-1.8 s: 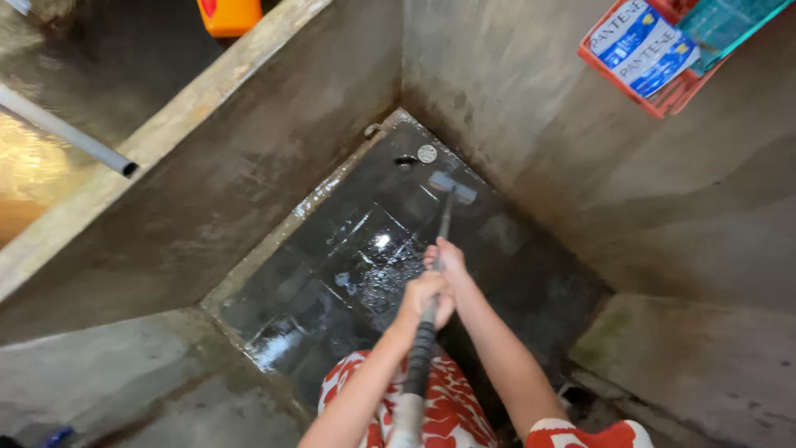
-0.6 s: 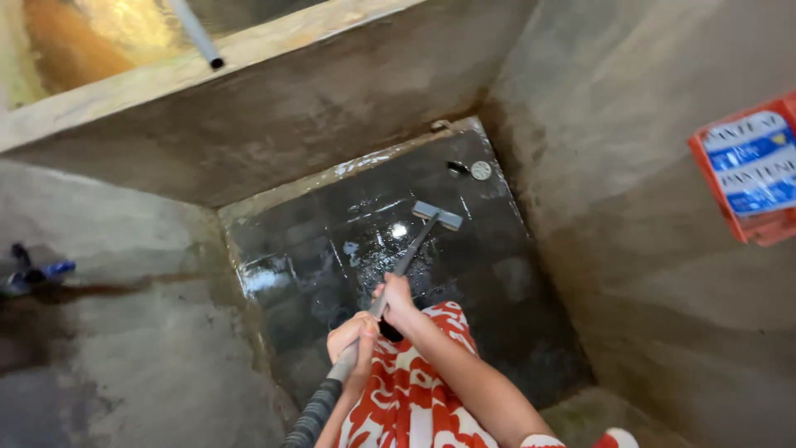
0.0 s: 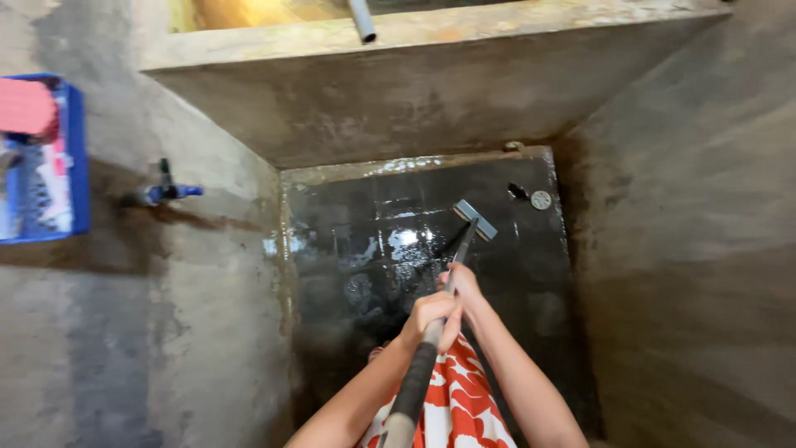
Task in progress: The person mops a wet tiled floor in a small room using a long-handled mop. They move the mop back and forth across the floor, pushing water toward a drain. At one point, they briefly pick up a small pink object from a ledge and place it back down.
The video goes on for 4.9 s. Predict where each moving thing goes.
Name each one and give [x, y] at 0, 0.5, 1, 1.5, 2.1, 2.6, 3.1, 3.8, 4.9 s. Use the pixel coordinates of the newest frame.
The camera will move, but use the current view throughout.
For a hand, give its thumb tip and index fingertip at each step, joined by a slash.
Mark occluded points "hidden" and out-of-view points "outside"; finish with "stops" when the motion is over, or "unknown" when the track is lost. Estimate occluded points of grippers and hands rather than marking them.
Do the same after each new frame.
long-handled grey floor scrub mop: [455, 266] [336, 254] [425, 246] [485, 238] [315, 267] [308, 267] [447, 238] [384, 259] [478, 246]
left hand: [459, 310]/[449, 328] [373, 308]/[370, 317] [463, 290]/[454, 307] [509, 286]/[508, 299] [317, 323]/[320, 340] [335, 317]/[329, 325] [480, 286]/[468, 299] [398, 308]/[400, 324] [504, 290]/[495, 305]
right hand: [449, 261]/[447, 267] [344, 256]/[343, 259] [425, 246]/[424, 248] [483, 236]/[482, 241] [325, 267]/[326, 272] [323, 268]/[322, 271] [449, 239]/[447, 242] [384, 259]/[384, 263] [473, 243]/[475, 249]

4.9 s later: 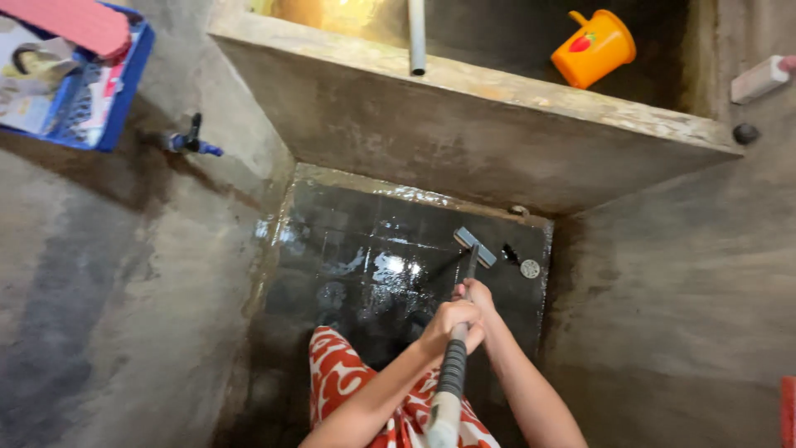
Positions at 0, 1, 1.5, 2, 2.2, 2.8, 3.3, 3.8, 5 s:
long-handled grey floor scrub mop: [469, 279] [301, 248] [379, 255] [457, 280] [425, 264] [318, 255] [374, 263] [454, 277] [280, 254]
left hand: [483, 323]/[470, 334] [334, 294]/[331, 302] [381, 302]/[373, 316] [446, 315]/[439, 327] [409, 302]/[404, 316] [303, 303]/[299, 322] [386, 311]/[376, 327] [464, 335]/[459, 342] [280, 286]/[275, 305]
right hand: [463, 277]/[463, 283] [313, 254]/[311, 257] [383, 261]/[379, 261] [452, 282]/[451, 286] [418, 269]/[417, 272] [321, 263]/[322, 266] [374, 266]/[373, 269] [455, 276]/[451, 280] [293, 263]/[294, 268]

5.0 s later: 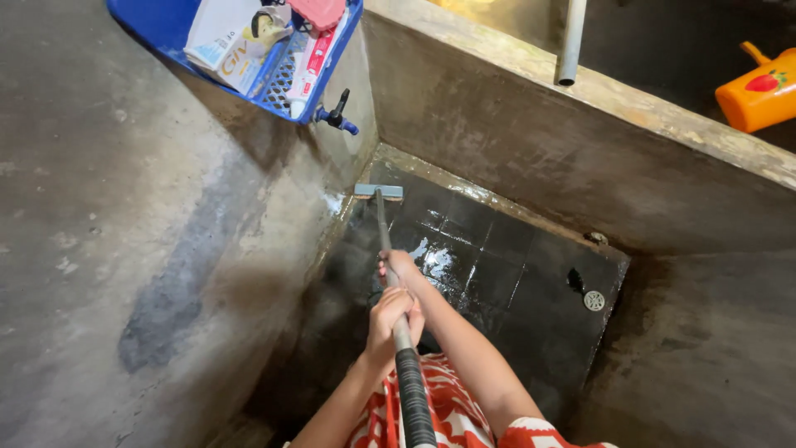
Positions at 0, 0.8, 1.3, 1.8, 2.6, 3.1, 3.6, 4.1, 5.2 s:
long-handled grey floor scrub mop: [387, 250] [549, 311] [478, 285] [396, 259] [503, 283] [516, 306] [399, 272] [390, 273] [450, 276]
left hand: [419, 300]/[410, 319] [565, 369]/[560, 375] [482, 345]/[476, 356] [404, 322]/[395, 336] [543, 358]/[532, 359] [529, 371]/[518, 380] [416, 349]/[409, 353] [413, 339]/[405, 352] [452, 345]/[445, 350]
right hand: [379, 254]/[378, 259] [535, 306]/[530, 308] [466, 282]/[461, 286] [390, 256]/[389, 261] [498, 278]/[496, 288] [502, 300]/[501, 303] [399, 267]/[397, 271] [387, 265]/[386, 270] [447, 269]/[441, 271]

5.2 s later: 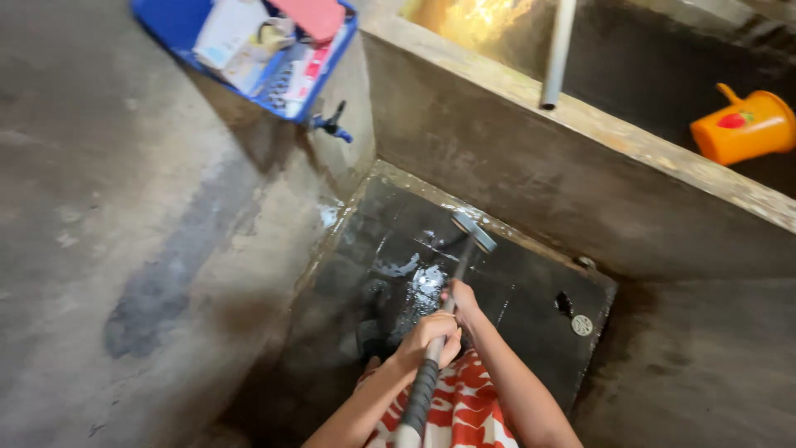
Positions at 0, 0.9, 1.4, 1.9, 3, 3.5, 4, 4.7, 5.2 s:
long-handled grey floor scrub mop: [455, 281] [445, 278] [500, 317] [392, 279] [308, 294] [307, 280] [247, 269] [203, 256] [165, 241]
left hand: [457, 338]/[450, 341] [457, 328]/[447, 338] [503, 354]/[504, 364] [416, 343]/[407, 352] [328, 409]/[308, 417] [312, 276]/[302, 280] [238, 255]/[237, 263] [189, 239]/[194, 250] [54, 254]/[52, 274]
right hand: [451, 281]/[445, 283] [440, 280]/[435, 282] [485, 313]/[481, 315] [389, 280]/[386, 283] [310, 300]/[321, 299] [352, 254]/[340, 241] [275, 241]/[281, 245] [227, 254]/[241, 245] [208, 230]/[209, 230]

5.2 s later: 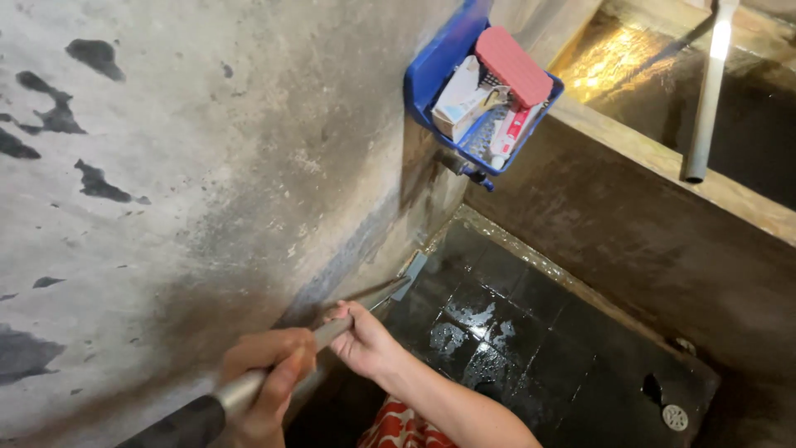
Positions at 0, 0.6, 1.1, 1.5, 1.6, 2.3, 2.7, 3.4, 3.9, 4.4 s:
long-handled grey floor scrub mop: [333, 327] [378, 308] [387, 327] [355, 350] [353, 345] [379, 336] [379, 336] [381, 355] [434, 336] [477, 332]
left hand: [297, 371]/[286, 389] [380, 329]/[379, 341] [406, 326]/[402, 320] [328, 424]/[324, 427] [333, 405]/[319, 422] [379, 382]/[367, 395] [385, 384]/[378, 400] [362, 430]/[337, 446] [459, 376]/[449, 384] [521, 399]/[508, 409]
right hand: [342, 301]/[344, 303] [373, 299]/[378, 297] [383, 302]/[392, 302] [359, 319]/[361, 320] [359, 311]/[356, 315] [374, 315]/[378, 311] [375, 313]/[376, 311] [381, 320]/[380, 319] [423, 311]/[423, 309] [458, 315]/[458, 322]

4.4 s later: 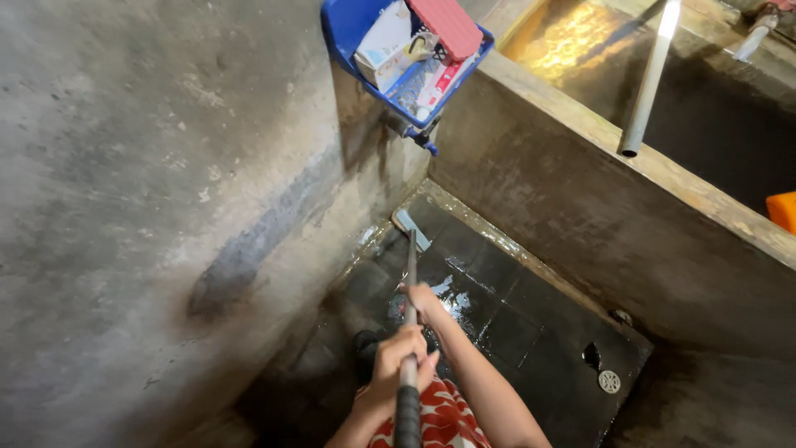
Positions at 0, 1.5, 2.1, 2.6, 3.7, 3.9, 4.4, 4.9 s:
long-handled grey floor scrub mop: [412, 299] [412, 319] [445, 291] [456, 268] [458, 255] [455, 255] [526, 306] [552, 325]
left hand: [434, 358]/[419, 365] [409, 377]/[404, 381] [447, 307]/[445, 321] [499, 315]/[481, 325] [486, 291]/[483, 301] [502, 319]/[491, 324] [590, 368]/[569, 367] [576, 376]/[570, 379]
right hand: [403, 285]/[404, 293] [410, 312]/[408, 303] [441, 283]/[441, 279] [438, 270]/[437, 272] [438, 264]/[435, 268] [443, 263]/[443, 264] [510, 303]/[512, 308] [528, 330]/[533, 334]

